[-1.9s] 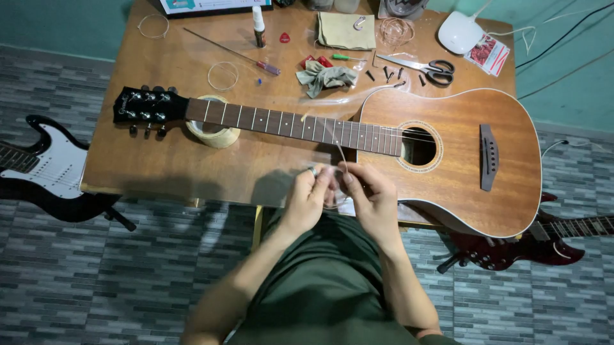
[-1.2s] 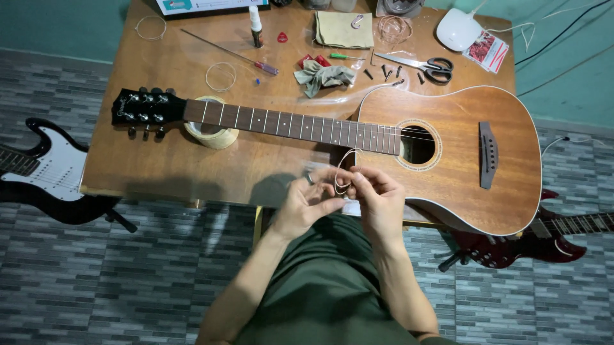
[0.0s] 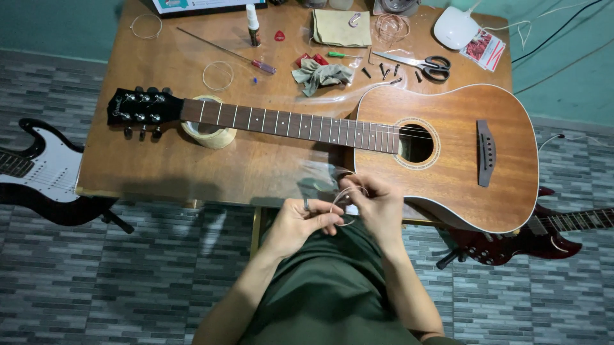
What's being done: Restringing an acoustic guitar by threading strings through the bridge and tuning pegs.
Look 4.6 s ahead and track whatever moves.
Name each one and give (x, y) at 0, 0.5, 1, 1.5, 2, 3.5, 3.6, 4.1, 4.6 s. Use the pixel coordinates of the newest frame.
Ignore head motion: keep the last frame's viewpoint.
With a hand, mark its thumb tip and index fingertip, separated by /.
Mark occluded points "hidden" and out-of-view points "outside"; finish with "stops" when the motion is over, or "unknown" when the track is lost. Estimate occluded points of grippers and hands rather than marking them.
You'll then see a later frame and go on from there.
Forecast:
coiled bronze guitar string: (345, 204) (346, 194) (340, 182) (333, 178) (333, 180) (342, 188) (342, 188) (336, 184) (332, 176)
left hand: (338, 218)/(340, 211) (329, 207)/(339, 202) (319, 190)/(326, 184) (315, 185)/(322, 176) (316, 187)/(322, 181) (330, 186)/(341, 185) (329, 187)/(340, 187) (326, 185)/(330, 180) (322, 182)/(328, 174)
right hand: (344, 183)/(348, 174) (342, 186)/(338, 191) (375, 175)/(368, 209) (392, 164)/(380, 202) (395, 157)/(382, 196) (353, 179)/(354, 178) (353, 180)/(354, 180) (346, 198)/(346, 180) (347, 186)/(347, 174)

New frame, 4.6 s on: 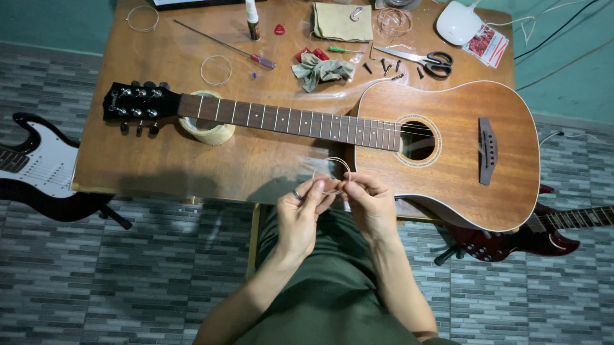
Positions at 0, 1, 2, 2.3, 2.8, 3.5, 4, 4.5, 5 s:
coiled bronze guitar string: (332, 175) (324, 192) (327, 180) (326, 181) (324, 186) (333, 183) (331, 177) (330, 181) (326, 178)
left hand: (322, 182)/(328, 173) (316, 179)/(324, 182) (312, 177)/(311, 170) (325, 178)/(320, 172) (312, 177)/(316, 173) (321, 183)/(324, 174) (312, 175)/(306, 164) (315, 178)/(320, 176) (316, 174)/(319, 166)

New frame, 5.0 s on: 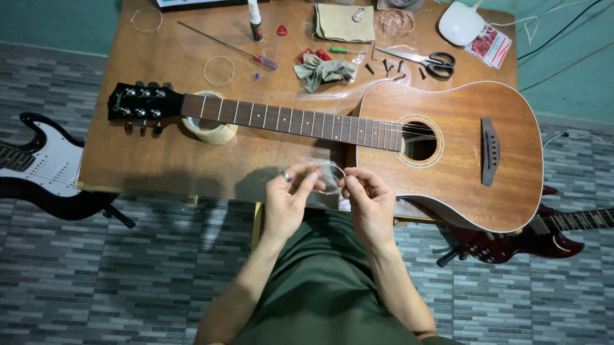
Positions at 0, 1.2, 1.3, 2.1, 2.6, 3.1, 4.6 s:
coiled bronze guitar string: (328, 178) (323, 168) (323, 170) (335, 180) (335, 193) (336, 200) (338, 196)
left hand: (318, 174)/(321, 166) (303, 159)/(317, 158) (306, 160)/(319, 159) (314, 172)/(304, 154) (330, 186)/(340, 181) (336, 195)/(340, 182) (324, 171)/(334, 163)
right hand: (349, 179)/(346, 170) (354, 173)/(351, 166) (352, 175)/(349, 165) (334, 184)/(332, 183) (334, 202)/(334, 208) (350, 192)/(347, 195) (347, 191)/(343, 193)

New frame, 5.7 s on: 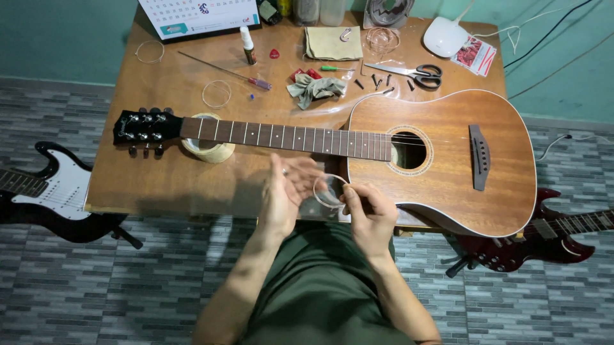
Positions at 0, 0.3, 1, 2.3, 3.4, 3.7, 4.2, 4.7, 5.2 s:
coiled bronze guitar string: (331, 191) (330, 188) (318, 195) (332, 193) (326, 211) (326, 208) (340, 198) stops
left hand: (270, 156)/(314, 161) (329, 193)/(316, 180) (311, 187)/(320, 176) (319, 183)/(322, 175) (322, 192)/(323, 189) (320, 186)/(324, 184) (340, 197)/(332, 185) (328, 195)/(335, 192) (343, 205)/(335, 201)
right hand: (349, 187)/(344, 188) (346, 190)/(341, 191) (333, 192)/(331, 182) (347, 192)/(352, 182) (329, 196)/(325, 188) (329, 194)/(326, 185) (355, 189)/(355, 183) (354, 188)/(355, 180) (366, 193)/(369, 188)

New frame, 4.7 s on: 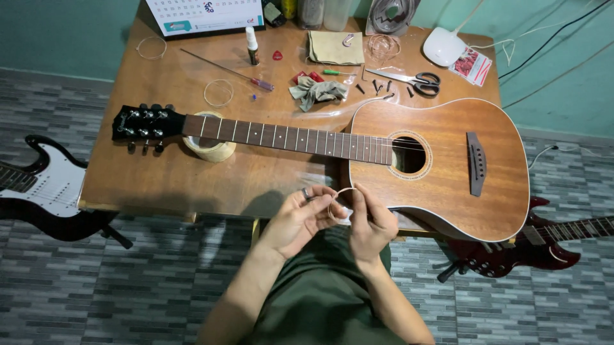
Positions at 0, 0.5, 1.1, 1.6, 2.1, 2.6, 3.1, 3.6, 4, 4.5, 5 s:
coiled bronze guitar string: (345, 204) (343, 201) (344, 206) (342, 203) (342, 206) (345, 205) (347, 204) (341, 206) (346, 208) (344, 208) (322, 202)
left hand: (329, 197)/(336, 194) (346, 206)/(339, 203) (338, 213)/(343, 209) (344, 203)/(331, 193) (331, 199)/(319, 190) (334, 201)/(340, 195) (343, 204)/(327, 190) (326, 196)/(325, 193) (334, 212)/(340, 206) (332, 216)/(330, 197) (319, 193)/(304, 175)
right hand: (356, 190)/(358, 183) (369, 195)/(372, 190) (356, 194)/(355, 186) (371, 202)/(375, 196) (363, 202)/(363, 198) (361, 197)/(362, 191) (370, 202)/(376, 198) (355, 207)/(360, 204) (362, 201)/(366, 195) (364, 203)/(369, 198) (338, 194)/(336, 190)

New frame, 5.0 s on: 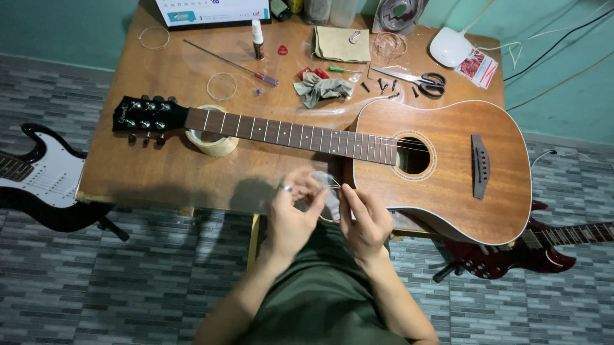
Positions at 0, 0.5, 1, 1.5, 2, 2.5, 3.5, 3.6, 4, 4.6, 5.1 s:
coiled bronze guitar string: (327, 198) (330, 205) (334, 196) (332, 208) (332, 210) (326, 209) (328, 208) (330, 210) (323, 212) (435, 79) hidden
left hand: (324, 189)/(310, 171) (325, 190)/(333, 193) (327, 199)/(307, 163) (327, 188)/(339, 186) (329, 196)/(332, 197) (326, 208)/(328, 210) (321, 204)/(324, 192) (327, 210)/(325, 192) (321, 203)/(327, 195) (313, 178)/(313, 174) (310, 174)/(310, 173)
right hand: (343, 192)/(342, 187) (345, 197)/(343, 192) (353, 195)/(354, 191) (343, 199)/(343, 193) (347, 205)/(348, 201) (342, 202)/(344, 186) (341, 197)/(338, 188) (343, 196)/(340, 189) (333, 205)/(329, 200) (436, 73)/(438, 82) (443, 54)/(447, 55)

